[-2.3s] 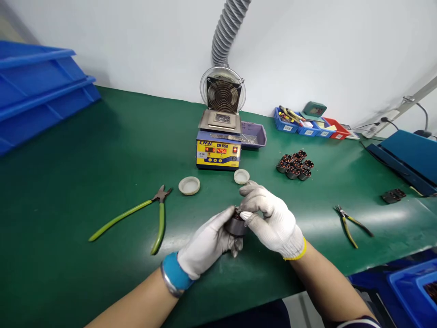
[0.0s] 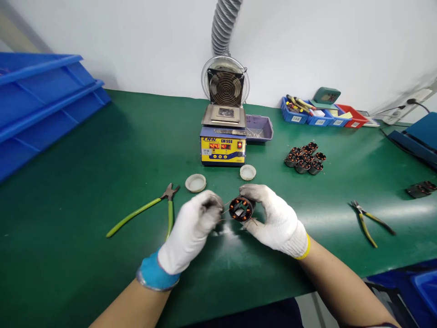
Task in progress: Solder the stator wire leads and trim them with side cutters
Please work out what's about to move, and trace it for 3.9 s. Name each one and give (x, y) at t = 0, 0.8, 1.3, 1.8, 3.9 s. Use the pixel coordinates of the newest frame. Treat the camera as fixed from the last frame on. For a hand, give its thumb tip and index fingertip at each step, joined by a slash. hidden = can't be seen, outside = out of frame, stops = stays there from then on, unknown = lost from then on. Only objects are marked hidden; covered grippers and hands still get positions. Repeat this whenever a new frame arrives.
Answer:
black stator with copper windings: (241, 210) (242, 212) (261, 170) (262, 158) (241, 158)
left hand: (225, 201)/(221, 212) (225, 199)/(218, 220) (253, 237)/(249, 245) (258, 247)/(250, 250) (243, 211)/(233, 190)
right hand: (247, 218)/(243, 196) (247, 224)/(243, 197) (260, 180)/(259, 162) (257, 167)/(260, 151) (235, 166)/(239, 146)

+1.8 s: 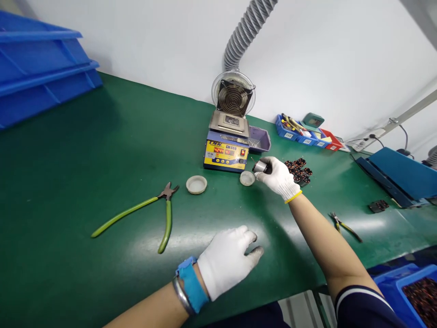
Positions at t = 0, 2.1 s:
black stator with copper windings: (263, 168) (250, 166)
left hand: (259, 249)/(250, 252) (251, 214)/(238, 194)
right hand: (258, 175)/(262, 160) (246, 173)/(249, 155)

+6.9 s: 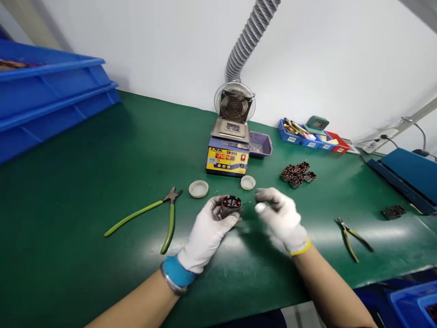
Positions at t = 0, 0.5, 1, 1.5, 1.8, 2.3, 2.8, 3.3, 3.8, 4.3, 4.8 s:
black stator with copper windings: (231, 207) (243, 211) (244, 211) (246, 209) (245, 208) (246, 207) (239, 218) (239, 219) (241, 217) (260, 180) (260, 171)
left hand: (240, 211)/(230, 199) (247, 223)/(239, 219) (244, 227)/(241, 220) (236, 216)/(234, 211) (233, 217)/(231, 205) (240, 215)/(234, 222) (230, 206)/(224, 210) (228, 209)/(217, 220) (217, 193)/(210, 203) (251, 242)/(249, 249) (250, 242)/(249, 248)
right hand: (255, 206)/(255, 197) (246, 220)/(246, 196) (241, 220)/(247, 197) (237, 223)/(248, 199) (237, 222)/(247, 199) (237, 222)/(248, 200) (239, 228)/(240, 205) (241, 228)/(240, 205) (243, 227)/(242, 204) (258, 190)/(259, 175) (258, 177)/(258, 163)

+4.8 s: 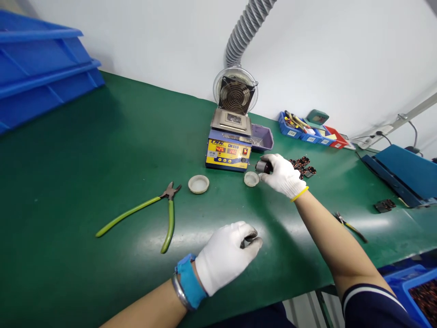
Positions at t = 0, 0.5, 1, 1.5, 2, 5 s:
black stator with copper windings: (264, 167) (259, 152) (235, 103) (242, 110) (250, 118) hidden
left hand: (256, 240)/(255, 245) (259, 246)/(257, 245) (256, 245)/(257, 230) (256, 250)/(256, 238) (253, 232)/(253, 216) (233, 198)/(241, 210)
right hand: (261, 173)/(261, 159) (261, 160)/(256, 156) (240, 107)/(235, 109) unknown

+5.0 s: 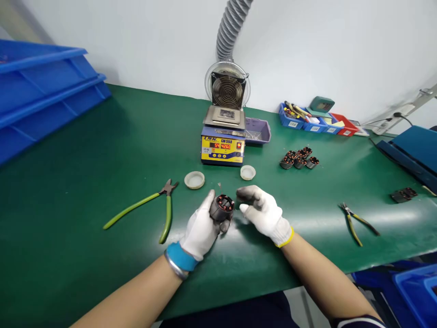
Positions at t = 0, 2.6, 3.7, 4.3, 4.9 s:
black stator with copper windings: (222, 209) hidden (240, 210) (235, 213) (238, 210)
right hand: (240, 206)/(237, 193) (270, 187)/(268, 188) (245, 223)/(236, 195) (244, 221)/(234, 193) (239, 223)/(234, 195)

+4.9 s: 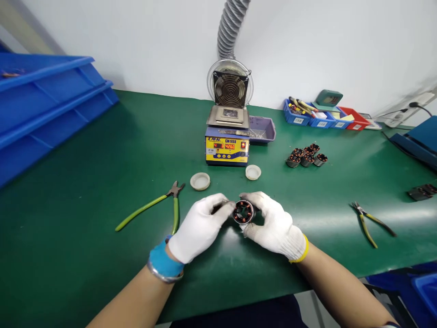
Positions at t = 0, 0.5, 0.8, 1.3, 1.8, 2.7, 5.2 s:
black stator with copper windings: (244, 212) (243, 211) (242, 212) (241, 219) (243, 217) (261, 168) (231, 183)
left hand: (230, 202)/(225, 211) (231, 216)/(220, 223) (232, 201)/(223, 213) (214, 188)/(211, 198) (217, 188)/(211, 199) (254, 243)/(247, 240) (213, 192)/(232, 188)
right hand: (246, 225)/(239, 196) (245, 223)/(241, 196) (245, 224)/(240, 198) (244, 231)/(236, 206) (246, 230)/(240, 205) (258, 170)/(260, 169) (230, 195)/(233, 168)

